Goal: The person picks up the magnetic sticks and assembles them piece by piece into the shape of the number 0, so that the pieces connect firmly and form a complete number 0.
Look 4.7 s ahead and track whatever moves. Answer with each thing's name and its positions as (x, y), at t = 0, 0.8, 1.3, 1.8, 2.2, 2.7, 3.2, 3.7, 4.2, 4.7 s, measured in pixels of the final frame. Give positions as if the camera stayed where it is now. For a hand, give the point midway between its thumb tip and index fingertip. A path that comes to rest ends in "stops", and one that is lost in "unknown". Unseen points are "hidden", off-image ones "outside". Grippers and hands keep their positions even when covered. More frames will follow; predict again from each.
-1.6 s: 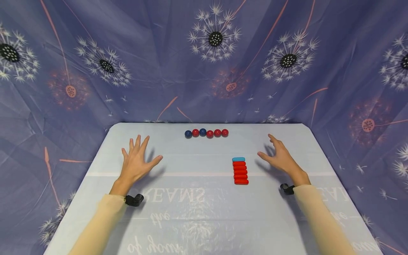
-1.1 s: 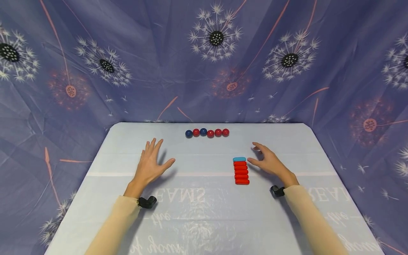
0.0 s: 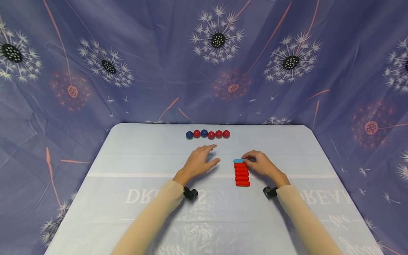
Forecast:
light blue magnetic stick: (240, 161) (241, 161) (240, 160) (236, 158) (228, 154) (217, 154) (211, 155) (207, 154) stops
left hand: (219, 154) (238, 160) (238, 160) (235, 158) (228, 156) (215, 155) (208, 156) (205, 154) stops
right hand: (245, 161) (244, 161) (244, 161) (240, 158) (233, 155) (220, 154) (213, 156) (209, 155) stops

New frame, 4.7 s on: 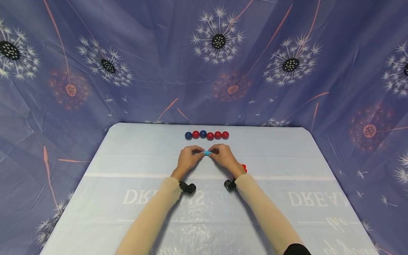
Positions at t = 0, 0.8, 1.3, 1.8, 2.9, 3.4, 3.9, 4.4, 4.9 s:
dark blue magnetic ball: (188, 135) (188, 135) (188, 135) (188, 135) (190, 141) (195, 150) stops
left hand: (204, 153) (204, 152) (190, 137) (187, 134) (189, 141) (195, 150) stops

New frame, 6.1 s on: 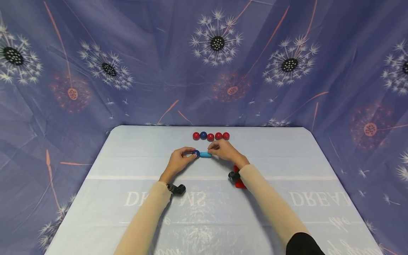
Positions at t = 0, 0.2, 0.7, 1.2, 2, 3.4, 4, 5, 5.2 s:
dark blue magnetic ball: (203, 135) (203, 135) (203, 135) (203, 135) (204, 132) (215, 153) stops
right hand: (208, 151) (207, 144) (207, 132) (203, 133) (203, 132) (216, 154) (214, 154) (226, 155) (234, 158)

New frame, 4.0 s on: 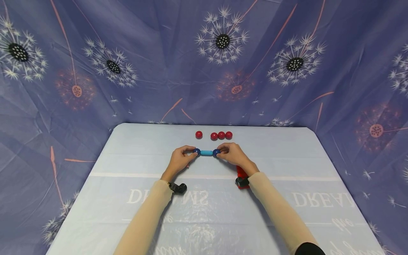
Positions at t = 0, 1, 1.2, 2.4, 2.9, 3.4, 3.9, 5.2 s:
red magnetic stick: hidden hidden (242, 167) (242, 166) (242, 166) (234, 160) (218, 161) (205, 158)
right hand: (217, 153) (229, 154) (237, 157) (249, 167) (247, 167) (237, 162) (221, 163) (209, 160)

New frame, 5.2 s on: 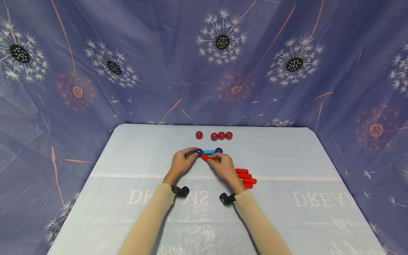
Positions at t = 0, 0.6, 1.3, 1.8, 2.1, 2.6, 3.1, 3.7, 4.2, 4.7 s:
right hand: (209, 160) (207, 164) (200, 165) (199, 165) (199, 165) (201, 164) (211, 151) (228, 132) stops

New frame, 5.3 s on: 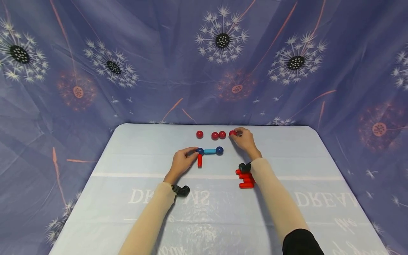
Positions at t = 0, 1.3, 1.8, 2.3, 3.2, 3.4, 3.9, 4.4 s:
red magnetic ball: (232, 134) (219, 148) (208, 160) (203, 168) (199, 171) stops
right hand: (234, 132) (220, 147) (208, 161) (202, 169) (202, 171) (207, 170) (221, 170) (234, 168)

